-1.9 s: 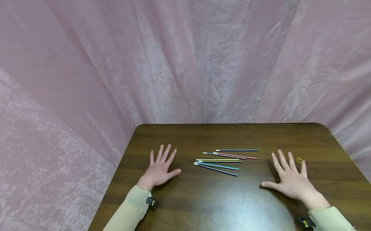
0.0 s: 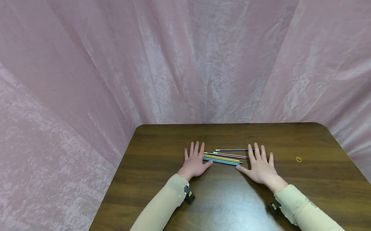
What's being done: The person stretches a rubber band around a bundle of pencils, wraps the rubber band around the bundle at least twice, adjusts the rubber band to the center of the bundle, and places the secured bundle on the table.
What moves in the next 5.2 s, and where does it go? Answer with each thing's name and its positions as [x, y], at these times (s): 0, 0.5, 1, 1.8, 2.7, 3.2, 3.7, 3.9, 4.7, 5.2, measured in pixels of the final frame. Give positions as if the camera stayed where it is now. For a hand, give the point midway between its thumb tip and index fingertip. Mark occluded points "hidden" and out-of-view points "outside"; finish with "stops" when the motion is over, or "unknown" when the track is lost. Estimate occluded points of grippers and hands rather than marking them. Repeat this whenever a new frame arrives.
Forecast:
right hand: [240, 155] [243, 152] [250, 154] unknown

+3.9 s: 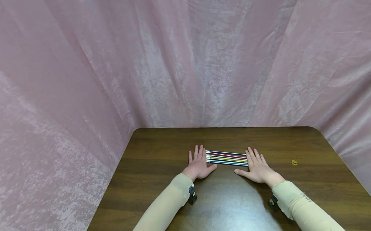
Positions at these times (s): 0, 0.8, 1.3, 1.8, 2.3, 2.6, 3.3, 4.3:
left hand: [208, 155] [208, 156] [208, 155] [219, 157] [219, 160] stops

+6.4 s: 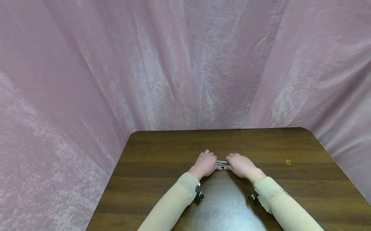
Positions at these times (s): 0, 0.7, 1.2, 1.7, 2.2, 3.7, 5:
bundle of colored pencils: [222, 164] [222, 159] [222, 157] [222, 153] [221, 155] [213, 154] [209, 155]
left hand: [216, 166] [217, 160] [215, 158] [216, 154] [216, 156] [207, 155] [204, 156]
right hand: [224, 166] [224, 161] [224, 160] [226, 157] [225, 159] [226, 155] [225, 156]

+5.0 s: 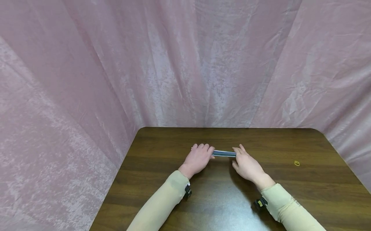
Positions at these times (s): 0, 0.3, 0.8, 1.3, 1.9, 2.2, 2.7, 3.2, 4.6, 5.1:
bundle of colored pencils: [216, 153] [214, 152] [214, 153] [214, 154] [211, 152] [209, 153] [206, 154] [207, 154] [215, 155] [220, 156]
yellow rubber band: [297, 163] [297, 163] [297, 163] [297, 163] [297, 163] [297, 163] [297, 163] [296, 164] [267, 158] [260, 159]
right hand: [232, 154] [230, 154] [232, 156] [234, 158] [252, 150] [276, 152] [296, 163] [296, 163] [266, 156] [259, 157]

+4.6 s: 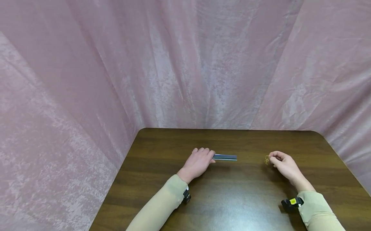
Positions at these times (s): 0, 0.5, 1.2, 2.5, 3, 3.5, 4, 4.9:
yellow rubber band: [267, 160] [260, 160] [248, 161] [242, 160] [242, 161] [241, 161] [239, 159] [241, 158]
right hand: [266, 158] [259, 159] [245, 158] [239, 158] [239, 160] [239, 160] stops

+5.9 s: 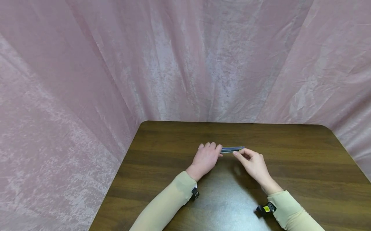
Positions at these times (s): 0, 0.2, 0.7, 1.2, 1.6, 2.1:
bundle of colored pencils: [222, 150] [220, 148] [221, 147] [213, 146] [212, 139] [217, 149]
yellow rubber band: [240, 150] [236, 148] [231, 148] [222, 155] [224, 147] [230, 153]
left hand: [217, 152] [216, 151] [218, 151] [210, 149] [209, 142] [213, 151]
right hand: [233, 155] [229, 157] [228, 160] [220, 171] [231, 147] [234, 146]

